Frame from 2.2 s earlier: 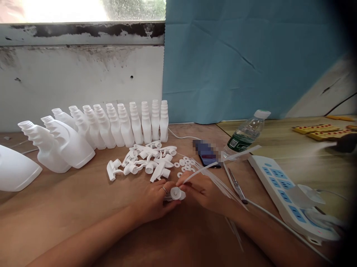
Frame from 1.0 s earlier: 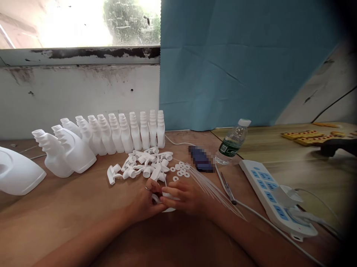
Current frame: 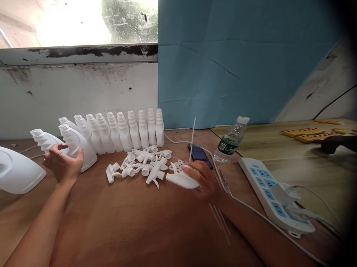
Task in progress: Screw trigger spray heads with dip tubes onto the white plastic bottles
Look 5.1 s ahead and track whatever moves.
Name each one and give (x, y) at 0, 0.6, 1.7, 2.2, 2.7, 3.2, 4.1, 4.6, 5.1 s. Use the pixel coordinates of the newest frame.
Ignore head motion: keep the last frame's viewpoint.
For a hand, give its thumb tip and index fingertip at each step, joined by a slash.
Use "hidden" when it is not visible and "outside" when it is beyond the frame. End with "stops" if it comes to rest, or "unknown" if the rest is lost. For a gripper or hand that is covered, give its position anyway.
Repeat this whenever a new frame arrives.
white plastic bottle: (79, 148) (105, 152) (120, 163) (153, 177) (164, 181) (163, 182) (159, 185) (159, 186) (169, 189)
white trigger spray head: (183, 178) (223, 146) (216, 146) (167, 148) (160, 143) (161, 143) (160, 148) (161, 149) (166, 150)
thin translucent dip tube: (192, 139) (185, 156) (182, 160) hidden hidden hidden hidden hidden hidden
left hand: (83, 149)/(65, 145) (108, 155)/(107, 145) (127, 167)/(136, 157) (152, 184)/(153, 162) (152, 181)/(150, 158) (154, 144)/(159, 139) (153, 148)/(157, 144) (152, 148)/(156, 144) (155, 197)/(152, 171)
right hand: (188, 180)/(183, 169) (227, 150)/(211, 152) (219, 150)/(206, 152) (169, 161)/(167, 157) (161, 153)/(159, 149) (159, 158)/(163, 148) (154, 162)/(155, 151) (158, 161)/(154, 153) (161, 171)/(152, 167)

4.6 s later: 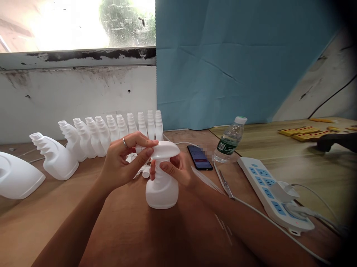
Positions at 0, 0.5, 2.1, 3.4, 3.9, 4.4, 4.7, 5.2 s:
white plastic bottle: (162, 188) (170, 190) (14, 181) (28, 185) stops
white trigger spray head: (162, 151) (167, 152) outside hidden hidden hidden hidden hidden
white trigger spray head: (156, 176) (156, 176) (156, 176) (165, 188) (166, 190) stops
small white ring washer: (175, 178) (175, 178) (175, 178) (168, 183) (167, 186) stops
left hand: (153, 150)/(156, 146) (156, 199)/(152, 173) (64, 202)/(55, 190) (157, 192)/(164, 192) (166, 204)/(170, 187) (164, 197)/(168, 188) stops
right hand: (160, 163)/(155, 155) (163, 173)/(153, 169) (184, 177)/(176, 174) (177, 188)/(168, 187) (170, 193)/(168, 188) (169, 193)/(164, 190) (171, 192)/(165, 191) (196, 170)/(193, 170)

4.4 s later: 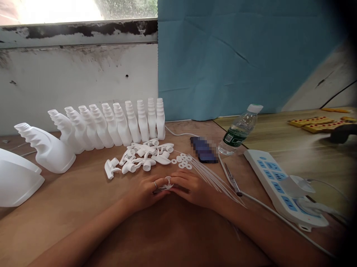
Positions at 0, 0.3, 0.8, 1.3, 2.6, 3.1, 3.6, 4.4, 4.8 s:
white plastic bottle: (52, 152) (52, 152) (52, 152) (52, 152) (52, 152) (52, 152) (52, 152) (52, 152) (46, 147)
white trigger spray head: (166, 185) (166, 185) (167, 186) (170, 189) (174, 191) (174, 192) (173, 192) (177, 197) (217, 163)
thin translucent dip tube: hidden hidden hidden (221, 141) (199, 157) (193, 157) (173, 157) (185, 150) (191, 146)
small white ring washer: (168, 180) (169, 180) (169, 182) (170, 186) (174, 189) hidden hidden hidden hidden
left hand: (166, 191)/(170, 183) (167, 191)/(169, 185) (166, 192)/(169, 182) (168, 194)/(171, 180) (173, 199)/(178, 183) (173, 199)/(179, 183) (173, 199)/(177, 186) (115, 156)/(110, 152) (67, 145)/(27, 145)
right hand: (172, 188)/(167, 185) (174, 187)/(168, 186) (201, 163)/(196, 163) (214, 146)/(208, 139) (181, 183)/(181, 189) (175, 184)/(177, 190) (172, 184)/(176, 191) (184, 187)/(174, 180) (205, 165)/(209, 146)

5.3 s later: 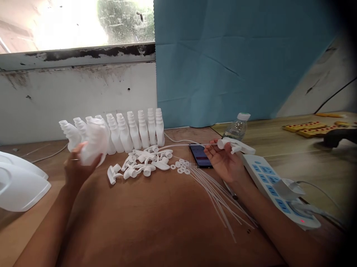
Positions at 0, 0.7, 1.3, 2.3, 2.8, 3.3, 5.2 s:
white plastic bottle: (94, 142) (130, 163) (164, 184) (160, 184) (161, 183) (162, 185) (48, 185)
white trigger spray head: (237, 146) (225, 150) (179, 150) (161, 148) (159, 147) (160, 149) outside
thin translucent dip tube: (198, 145) (187, 153) hidden hidden hidden hidden hidden
left hand: (99, 155)/(84, 142) (131, 171)/(133, 158) (165, 196)/(157, 173) (157, 148)/(161, 143) (157, 149)/(160, 142) (155, 149)/(161, 140) (80, 198)/(75, 187)
right hand: (228, 142)/(219, 141) (216, 148)/(208, 147) (166, 159)/(169, 153) (160, 159)/(161, 147) (156, 160)/(154, 149) (153, 163)/(157, 151) (186, 173)/(178, 169)

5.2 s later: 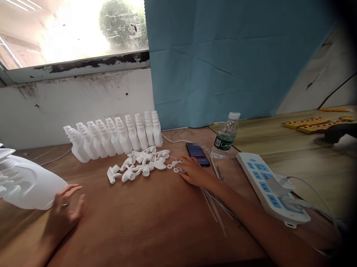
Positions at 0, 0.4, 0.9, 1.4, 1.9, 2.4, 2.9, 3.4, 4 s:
white trigger spray head: (113, 174) (113, 173) (137, 191) (161, 183) (162, 182) (159, 182) (162, 184) stops
small white ring washer: hidden (176, 171) (176, 164) (165, 178) (163, 179) (162, 180) (163, 181) (163, 183) (163, 184)
left hand: (83, 196)/(79, 185) (117, 179)/(118, 173) (133, 195)/(132, 195) (162, 189)/(161, 180) (160, 192)/(166, 182) unknown
right hand: (181, 171)/(174, 168) (179, 172)/(172, 170) (178, 171)/(176, 175) (170, 179)/(167, 182) (167, 186)/(163, 182) (166, 185)/(162, 185) (170, 180)/(165, 178) (189, 161)/(188, 163) (190, 162)/(192, 165)

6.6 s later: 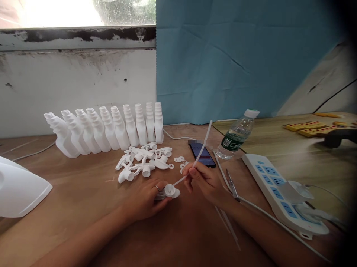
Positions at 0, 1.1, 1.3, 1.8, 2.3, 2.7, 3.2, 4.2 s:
white plastic bottle: (64, 137) (64, 137) (64, 137) (64, 137) (63, 137) (59, 138) (107, 156) (143, 190)
white trigger spray head: (170, 192) (170, 193) (170, 193) (167, 211) (189, 196) (194, 199) (247, 169) (227, 143)
thin translucent dip tube: (198, 157) (172, 155) (163, 171) (171, 160) (194, 152) (186, 149) (198, 150) (201, 163)
right hand: (191, 168)/(186, 176) (172, 186)/(176, 192) (170, 186)/(176, 194) (172, 206)/(161, 205) (192, 186)/(188, 185) (188, 187)/(187, 187) (221, 167)/(216, 155) (226, 142)/(214, 147)

